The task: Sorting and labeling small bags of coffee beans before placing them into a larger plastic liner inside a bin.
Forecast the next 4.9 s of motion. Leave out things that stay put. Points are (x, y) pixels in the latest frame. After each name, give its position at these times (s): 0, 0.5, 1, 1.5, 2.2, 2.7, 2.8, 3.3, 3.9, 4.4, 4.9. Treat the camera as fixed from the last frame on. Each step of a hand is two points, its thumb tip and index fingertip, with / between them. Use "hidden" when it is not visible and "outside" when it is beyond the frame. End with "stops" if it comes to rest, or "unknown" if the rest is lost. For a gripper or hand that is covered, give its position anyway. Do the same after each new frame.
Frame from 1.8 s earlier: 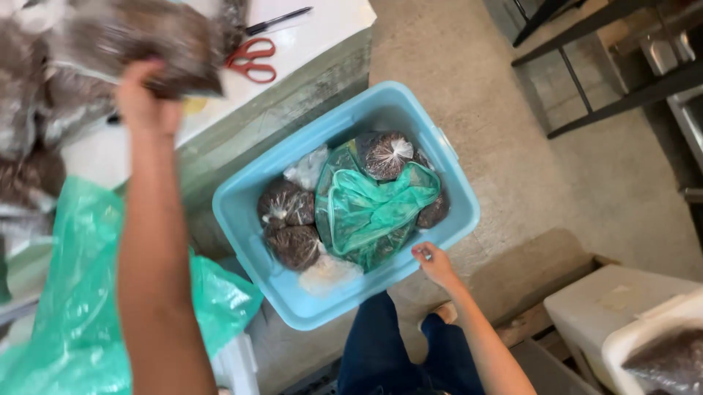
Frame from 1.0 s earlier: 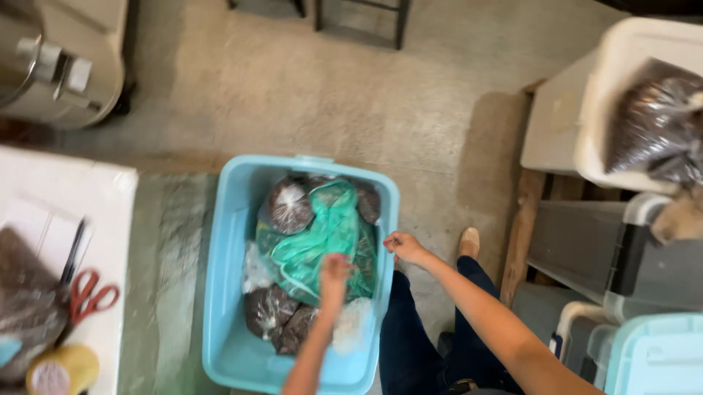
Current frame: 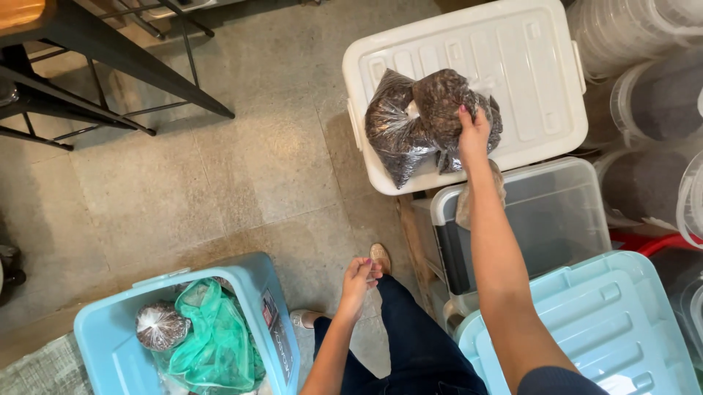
small knotted bag of coffee beans: (443, 104) (436, 112) (408, 168) (441, 113) (348, 179) (178, 359) (162, 383) outside outside outside outside
small knotted bag of coffee beans: hidden (497, 106) (450, 118) (509, 116) (443, 119) (443, 119) hidden hidden hidden hidden hidden
left hand: (369, 259)/(372, 262) (379, 227)/(376, 225) (404, 171)/(389, 152) (439, 115)/(407, 103) (357, 177)/(325, 173) (138, 377)/(189, 327) (151, 377)/(180, 338) outside outside outside outside
right hand: (463, 105)/(462, 106) (457, 105)/(456, 105) (457, 102)/(480, 94) (539, 117)/(547, 118) (395, 145)/(371, 137) (188, 355)/(174, 347) (162, 374)/(131, 380) outside outside (83, 373)/(86, 364) (178, 325)/(180, 321)

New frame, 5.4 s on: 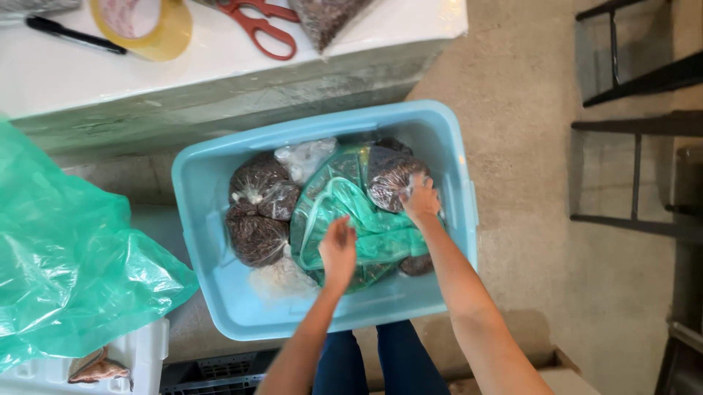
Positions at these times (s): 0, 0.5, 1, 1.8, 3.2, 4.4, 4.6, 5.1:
black marker: (76, 35) (76, 35) (76, 35) (226, 160) outside outside outside outside
left hand: (351, 227)/(349, 220) (323, 221)/(318, 207) (263, 199)/(269, 197) (231, 183)/(227, 165) outside outside outside outside
right hand: (400, 193)/(415, 172) (355, 130)/(360, 123) (164, 106)/(130, 89) (211, 151)/(208, 156) outside outside outside outside

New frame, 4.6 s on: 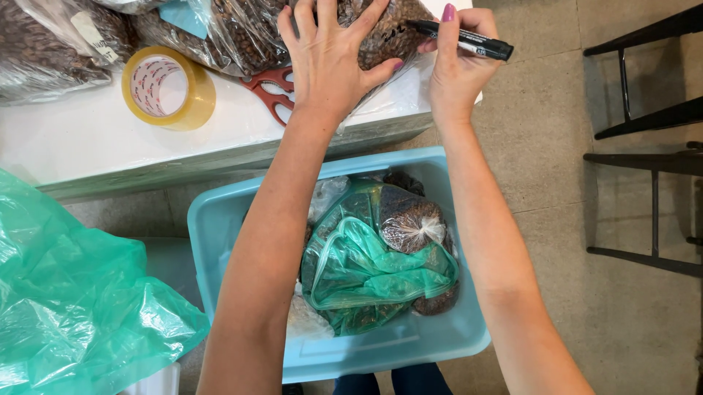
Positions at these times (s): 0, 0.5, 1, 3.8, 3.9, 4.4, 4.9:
small knotted bag of coffee beans: (413, 225) (413, 225) (413, 225) (459, 229) (455, 237) (397, 287) (373, 315)
black marker: (461, 38) (486, 47) (452, 116) (314, 93) stops
left hand: (397, 57)/outside (396, 60)/outside (376, 150)/(377, 83) (323, 91)/(292, 53) (324, 107)/(288, 66) (379, 255)/(371, 245) (340, 268)/(355, 273)
right hand: (453, 11)/(451, 30) (480, 23)/(470, 37) (453, 84)/(429, 118) (524, 215)/(520, 219) (525, 217)/(519, 219) (448, 243)/(457, 236) (390, 280)/(399, 273)

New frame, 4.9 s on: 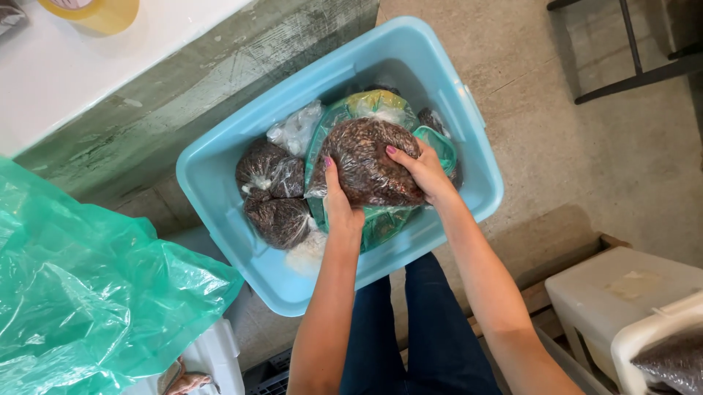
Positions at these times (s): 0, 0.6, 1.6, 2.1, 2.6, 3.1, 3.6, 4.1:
small knotted bag of coffee beans: (370, 162) (369, 152) (410, 164) (579, 255) outside outside outside hidden
left hand: (330, 152)/(350, 164) (327, 164)/(350, 160) (357, 172)/(379, 168) (483, 213)/(486, 218) (690, 372)/(682, 361) (634, 384)/(631, 370) (542, 292)/(542, 281) (386, 227)/(386, 224)
right hand: (381, 146)/(390, 142) (392, 177)/(416, 154) (453, 183)/(443, 182) (548, 249)/(543, 232) outside outside (563, 307)/(566, 306) (442, 199)/(444, 197)

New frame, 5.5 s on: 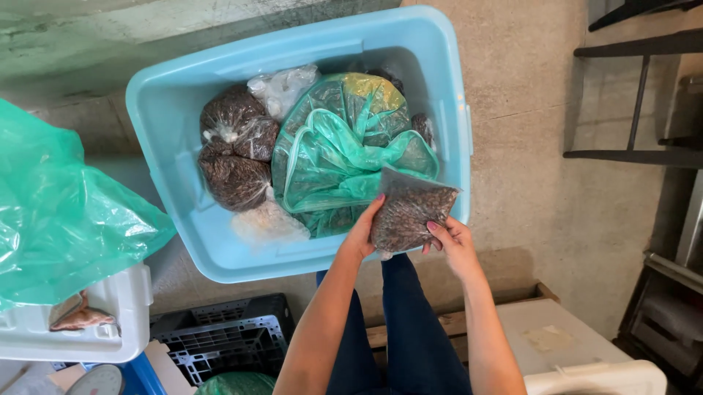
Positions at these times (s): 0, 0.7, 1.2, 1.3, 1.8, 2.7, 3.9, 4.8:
small coffee bean bag with white date label: (412, 213) (392, 201) (381, 188) (380, 188) (368, 182) (445, 242) outside hidden
left hand: (384, 194)/(390, 198) (381, 223)/(403, 212) (360, 192)/(330, 176) (357, 182)/(332, 173) (340, 177)/(331, 177) (430, 222)/(428, 218) outside (385, 222)/(386, 209)
right hand: (430, 223)/(427, 227) (421, 155)/(379, 167) (403, 167)/(390, 151) (397, 173)/(389, 140) (375, 163)/(405, 130) (426, 254)/(448, 231) outside (422, 207)/(428, 206)

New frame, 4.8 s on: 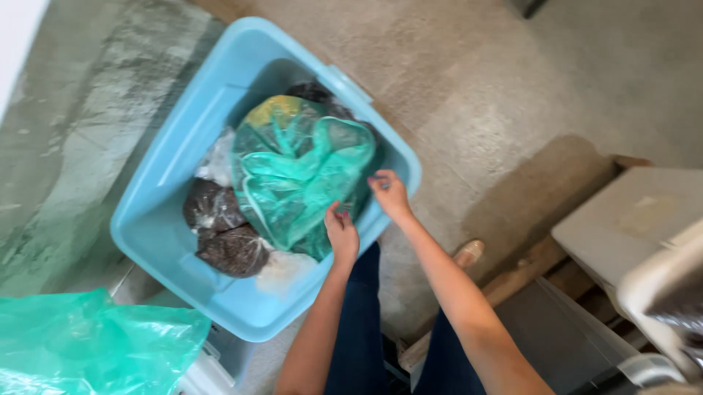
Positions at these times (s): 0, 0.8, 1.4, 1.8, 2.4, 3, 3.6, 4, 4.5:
small coffee bean bag with red writing: (341, 111) (341, 111) (304, 173) (240, 194) (253, 204) (227, 225) (250, 220) (263, 213) (267, 211)
left hand: (344, 214)/(339, 203) (324, 212)/(325, 207) (255, 184)/(255, 176) (247, 213)/(236, 195) (217, 248)/(175, 241) (166, 235)/(197, 249) (200, 229)/(230, 221) (223, 235)/(247, 213) (223, 233)/(251, 216)
right hand: (371, 179)/(381, 173) (361, 134)/(367, 132) (318, 207)/(319, 213) (240, 265)/(248, 227) (238, 175)/(233, 169) (236, 187)/(241, 171) (228, 184)/(231, 179) (240, 179)/(245, 172) (243, 159)/(253, 169)

